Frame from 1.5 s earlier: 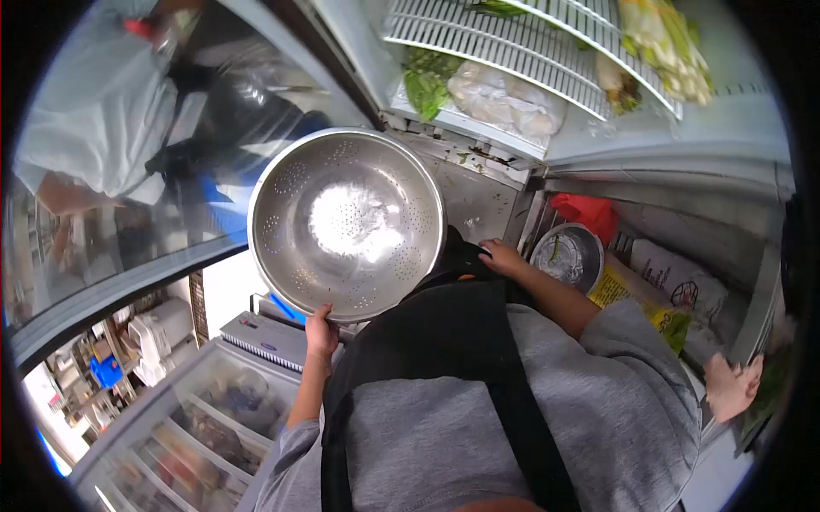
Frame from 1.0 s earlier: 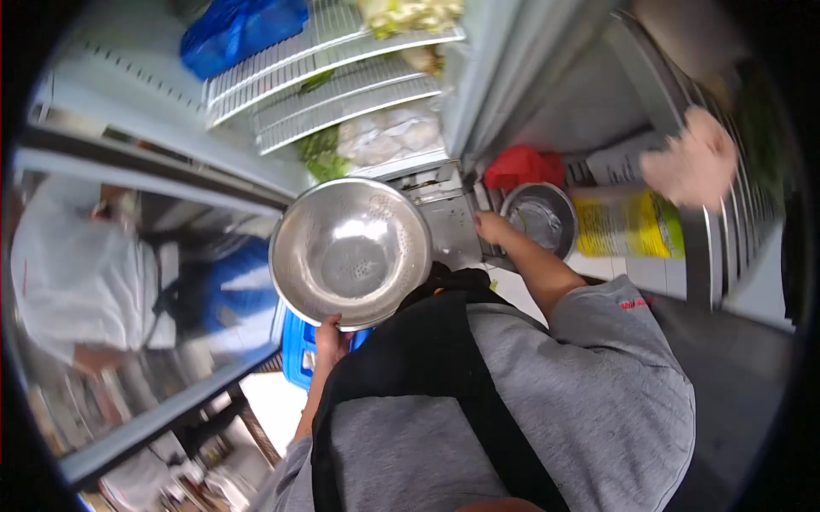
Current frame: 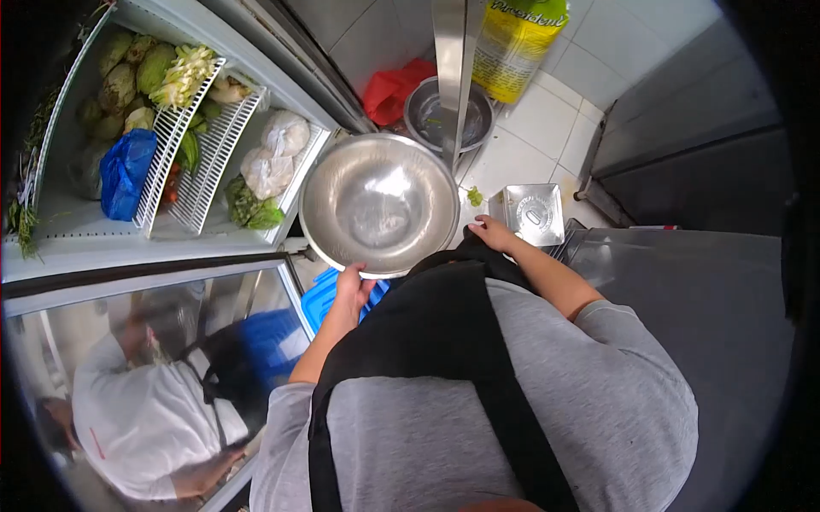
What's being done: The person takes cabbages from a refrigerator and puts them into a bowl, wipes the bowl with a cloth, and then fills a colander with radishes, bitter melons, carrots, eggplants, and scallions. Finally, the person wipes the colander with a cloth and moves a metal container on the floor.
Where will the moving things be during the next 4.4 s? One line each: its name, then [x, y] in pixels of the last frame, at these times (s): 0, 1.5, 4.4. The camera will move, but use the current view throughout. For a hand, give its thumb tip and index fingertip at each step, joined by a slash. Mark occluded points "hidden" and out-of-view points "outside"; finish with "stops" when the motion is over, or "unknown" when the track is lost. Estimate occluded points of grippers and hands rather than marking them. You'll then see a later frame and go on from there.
large steel colander: [379, 205] [185, 120] hidden
left hand: [361, 260]/[364, 256] [220, 299]/[210, 288] unknown
right hand: [468, 223]/[474, 217] [209, 228]/[186, 218] unknown

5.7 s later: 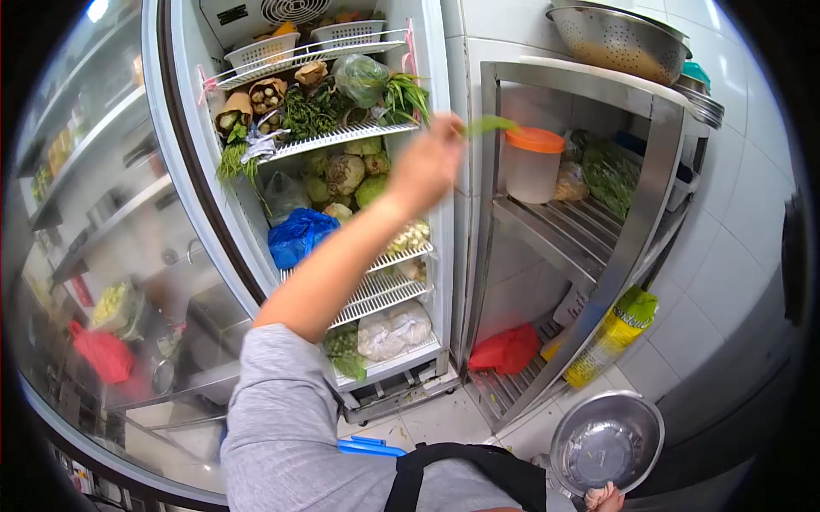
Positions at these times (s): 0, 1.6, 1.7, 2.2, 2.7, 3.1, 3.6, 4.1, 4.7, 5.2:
steel mixing bowl: [606, 444] hidden hidden outside hidden hidden hidden hidden hidden hidden
pale pink cloth: [597, 497] hidden hidden [720, 297] [638, 381] [545, 415] [365, 448] [337, 484] [358, 479] [367, 496]
bag of light green lettuce: [612, 177] [612, 177] [612, 177] [612, 177] [612, 177] [612, 177] [612, 177] [612, 177] [603, 171] [643, 169]

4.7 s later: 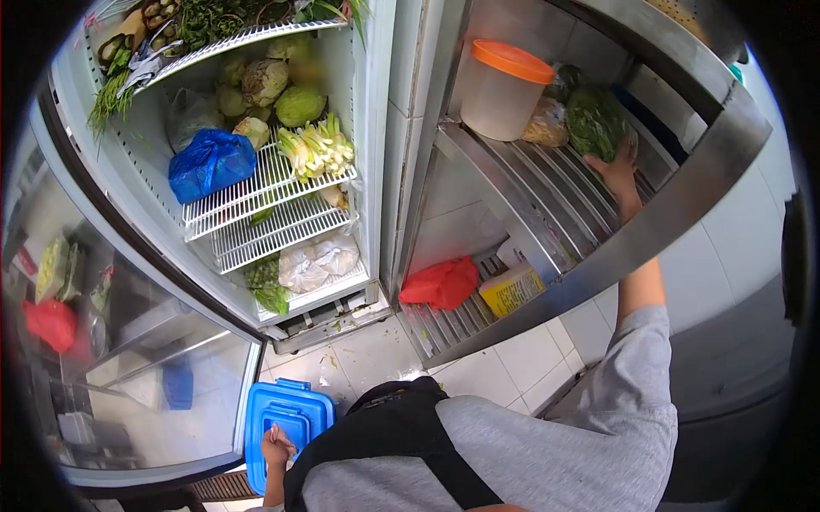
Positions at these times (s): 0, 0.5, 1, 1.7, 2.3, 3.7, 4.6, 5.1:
pale pink cloth: [281, 438] [293, 454] [291, 464] [272, 459] [275, 457] hidden [289, 440] [275, 475]
bag of light green lettuce: [594, 123] [644, 139] [612, 364] [315, 273] [332, 253] stops
clear bag of dark green vegetables: [564, 81] [564, 81] hidden hidden hidden [568, 88] [525, 401] [319, 308]
left hand: [276, 431]/[280, 431] [297, 440]/[299, 440] [275, 451]/[275, 440] [268, 455]/[266, 449] [271, 451]/[272, 443] [327, 422]/[327, 413] [285, 426]/[286, 422] [281, 471]/[282, 475]
right hand: [591, 150]/[627, 131] [665, 164]/[662, 162] [609, 380]/[604, 377] [335, 268]/[340, 261] [380, 340]/[385, 337] [571, 98]/[582, 80] [525, 405]/[530, 402] [327, 304]/[332, 294]

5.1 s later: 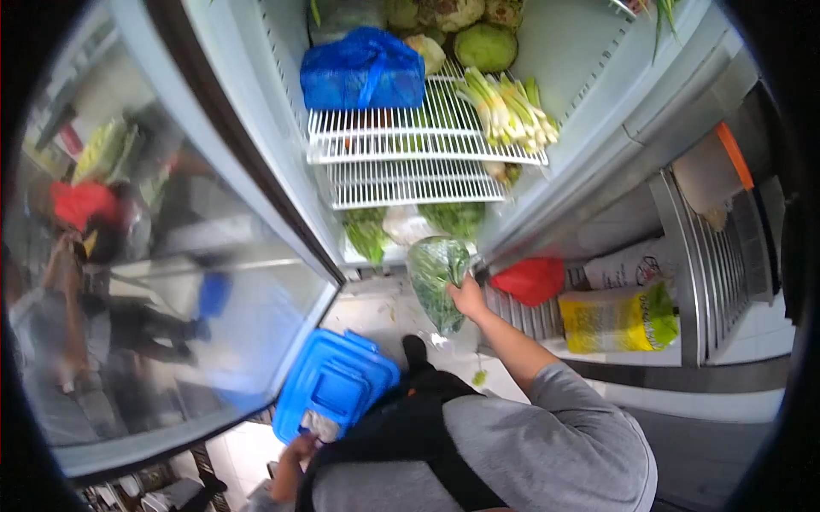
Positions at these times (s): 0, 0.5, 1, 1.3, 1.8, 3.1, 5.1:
pale pink cloth: [311, 433] [313, 424] [314, 414] [315, 408] hidden [741, 304] hidden
clear bag of dark green vegetables: [438, 282] [388, 234] [398, 217] stops
left hand: [320, 431]/[318, 433] [317, 422]/[312, 424] [325, 390]/[316, 386] [318, 401]/[308, 389] [329, 381]/[327, 370] [764, 306]/[768, 277] unknown
right hand: [450, 281]/[457, 271] [400, 210]/[409, 196] [463, 356]/[465, 353] [480, 415]/[485, 410] [479, 482]/[481, 481] [529, 445]/[527, 440] unknown

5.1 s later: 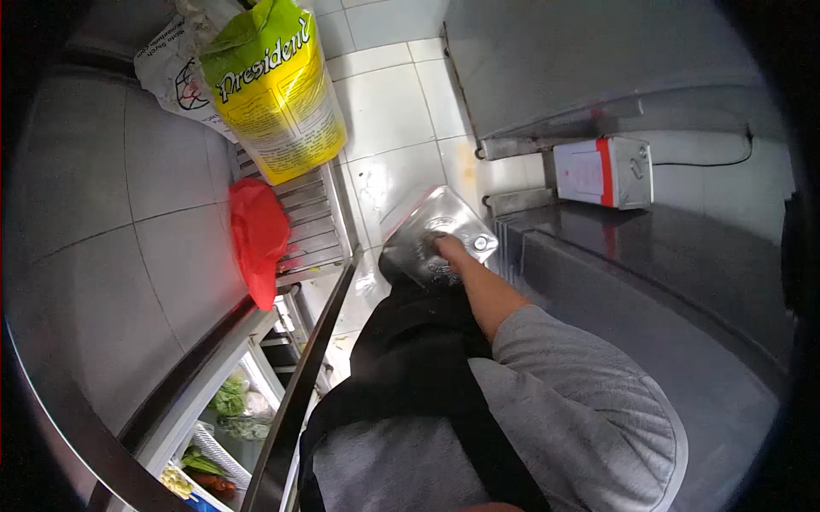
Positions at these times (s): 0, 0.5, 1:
square metal tin: hidden [457, 203] [501, 183]

